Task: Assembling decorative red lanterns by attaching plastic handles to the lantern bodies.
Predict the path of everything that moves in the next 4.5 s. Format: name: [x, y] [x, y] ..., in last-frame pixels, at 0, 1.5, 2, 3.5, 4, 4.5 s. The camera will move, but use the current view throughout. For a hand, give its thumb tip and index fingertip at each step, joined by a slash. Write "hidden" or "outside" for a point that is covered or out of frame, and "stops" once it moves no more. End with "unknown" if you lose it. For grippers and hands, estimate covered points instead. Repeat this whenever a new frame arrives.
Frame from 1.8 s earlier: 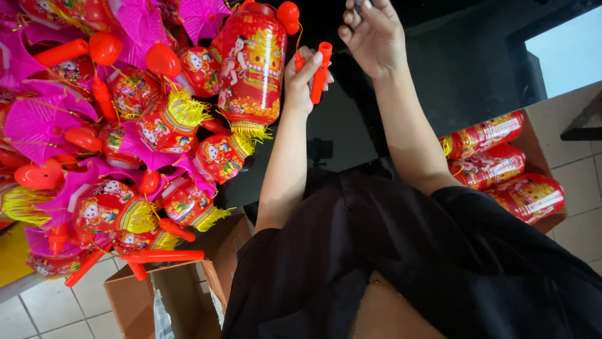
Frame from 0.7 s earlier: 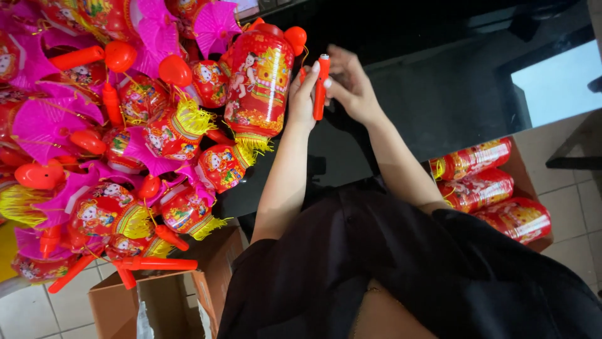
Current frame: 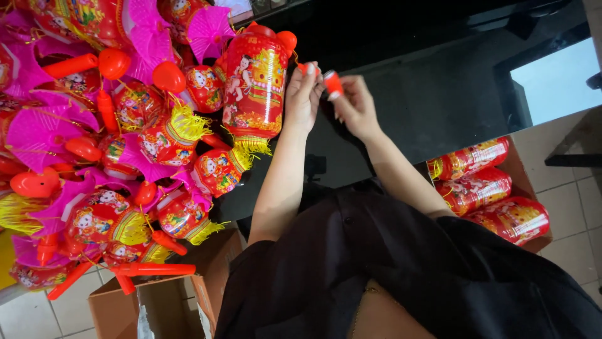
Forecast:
left hand: [310, 70]/[313, 65] [326, 72]/[318, 54] [327, 74]/[319, 56] [326, 81]/[322, 60] [330, 78]/[326, 64] [329, 78]/[331, 63]

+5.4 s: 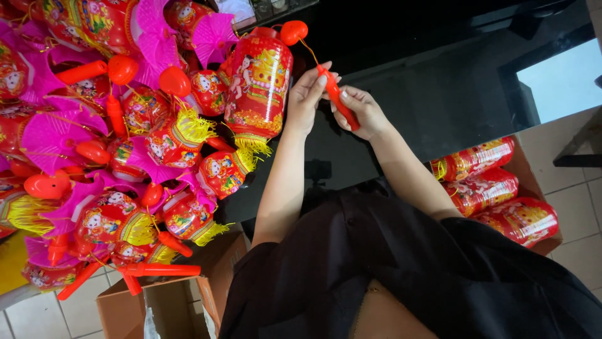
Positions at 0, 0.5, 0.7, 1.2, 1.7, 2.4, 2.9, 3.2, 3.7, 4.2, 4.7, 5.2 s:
large red cylindrical lantern with yellow tassel: [259, 86] [259, 86] [259, 86] [259, 86] [259, 86] [265, 88] [268, 92] [267, 90] [285, 101] [308, 137] [309, 138] [304, 119]
red plastic tube handle: [341, 104] [342, 105] [344, 103] [349, 105] [339, 106] [344, 107] [346, 106] [351, 98] [355, 103] [350, 119] [346, 131] [340, 121]
left hand: [325, 79]/[328, 63] [323, 79]/[328, 64] [324, 79]/[328, 66] [332, 84]/[332, 66] [330, 84]/[326, 65] [334, 85]/[332, 69] [334, 92]/[340, 72] [342, 96]/[337, 75] [302, 112]/[247, 72] [291, 130]/[298, 122] [309, 154]/[297, 127] [318, 149]/[266, 95]
right hand: [342, 91]/[334, 100] [343, 94]/[334, 96] [346, 89]/[334, 90] [349, 92]/[336, 98] [340, 94]/[333, 96] [346, 89]/[331, 99] [353, 89]/[341, 113] [359, 85]/[343, 100] [356, 91]/[338, 90] [355, 93]/[332, 97] [349, 118]/[335, 107] [358, 142]/[347, 107]

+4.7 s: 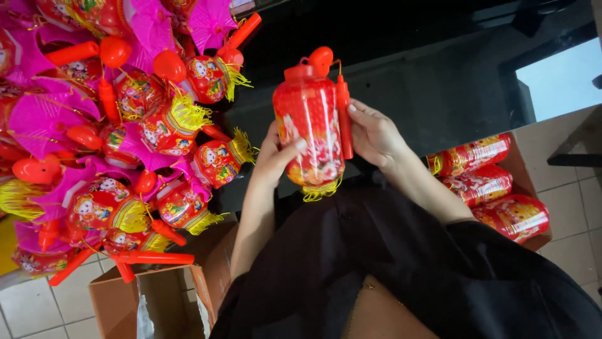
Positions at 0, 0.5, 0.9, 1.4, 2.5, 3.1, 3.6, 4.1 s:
large red cylindrical lantern with yellow tassel: [309, 128] [305, 108] [300, 120] [308, 122] [317, 110] [306, 108] [320, 108] [325, 107]
red plastic tube handle: [345, 122] [341, 112] [336, 102] [349, 115] [358, 108] [352, 115] [362, 107] [359, 92]
left hand: [308, 144]/[296, 117] [317, 140]/[266, 82] [309, 149]/[265, 103] [316, 157]/[288, 110] [277, 111]/[305, 102] [307, 128]/[278, 97] [300, 129]/[299, 104] [298, 131]/[289, 98]
right hand: [349, 109]/[336, 98] [358, 134]/[348, 97] [358, 149]/[346, 127] [358, 115]/[346, 93] [362, 100]/[348, 96] [360, 100]/[355, 84] [366, 96]/[353, 85] [361, 95]/[347, 85]

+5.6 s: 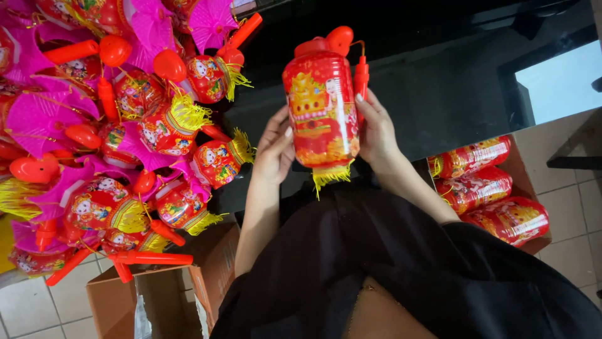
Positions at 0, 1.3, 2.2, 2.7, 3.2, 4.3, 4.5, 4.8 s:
large red cylindrical lantern with yellow tassel: [321, 107] [310, 105] [309, 103] [283, 92] [267, 90] [252, 82] stops
red plastic tube handle: [361, 92] [351, 109] [356, 107] [348, 97] [338, 88] [332, 82] [340, 88] [339, 89]
left hand: [291, 131]/[290, 109] [326, 140]/[288, 102] [311, 132]/[278, 99] [266, 115]/[273, 99] [281, 108]/[240, 89] [312, 67]/[314, 63] [311, 68]/[312, 65] [309, 68]/[309, 67]
right hand: [356, 97]/[349, 84] [339, 105]/[343, 82] [343, 103]/[345, 78] [347, 89]/[332, 72] [337, 92]/[332, 70] [341, 98]/[348, 81] [354, 100]/[354, 91] [346, 100]/[355, 97]

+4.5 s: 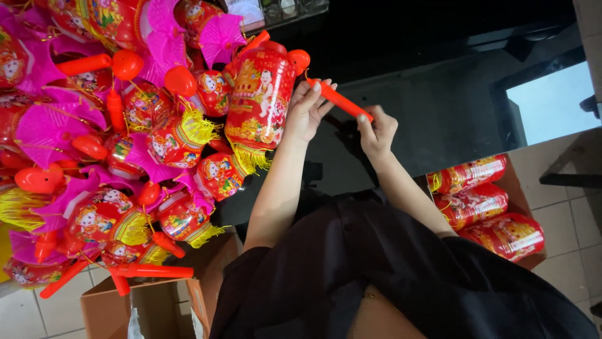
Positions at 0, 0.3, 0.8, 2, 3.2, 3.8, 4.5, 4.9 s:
red plastic tube handle: [346, 105] [345, 105] [341, 102] [344, 106] [328, 111] [371, 90] [347, 108] [351, 62]
blue and white AA battery: hidden hidden hidden hidden [312, 106] [313, 106] [328, 102] [335, 54]
blue and white AA battery: hidden hidden hidden hidden [317, 103] [321, 103] [335, 99] [341, 50]
right hand: [359, 116]/[360, 107] [351, 116]/[361, 113] [364, 108]/[360, 117] [354, 115]/[356, 114] [323, 115]/[327, 102] [369, 71]/[366, 68] [330, 103]/[338, 95] [334, 53]/[345, 49]

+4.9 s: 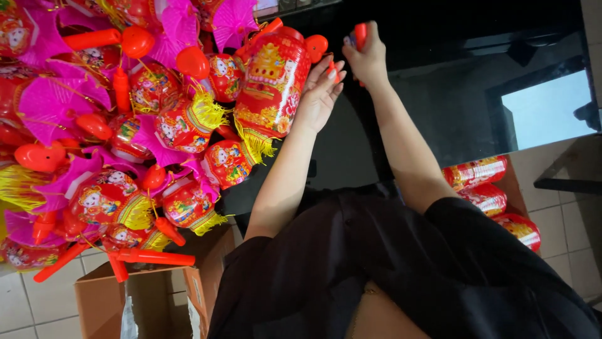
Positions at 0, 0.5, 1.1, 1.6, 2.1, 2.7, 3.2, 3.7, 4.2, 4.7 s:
red plastic tube handle: [361, 52] [342, 28] [352, 93] [340, 89] [338, 92] [344, 90] [345, 97] stops
blue and white AA battery: [347, 41] [331, 26] [321, 28] stops
blue and white AA battery: [353, 39] [344, 29] [332, 17] stops
left hand: [332, 76]/[331, 58] [328, 71]/[329, 67] [325, 73]/[330, 62] [311, 67]/[319, 63] [316, 67]/[320, 63] [330, 73]/[331, 60] [329, 72]/[331, 60] [325, 72]/[329, 61] [323, 71]/[326, 61] [321, 69]/[324, 60]
right hand: [345, 42]/[356, 39] [330, 34]/[339, 14] [346, 98]/[350, 89] [341, 103]/[340, 96] [340, 104]/[340, 95] [353, 101]/[353, 90] [341, 106]/[348, 96] [342, 108]/[349, 102] [341, 105]/[350, 98] [341, 105]/[351, 95]

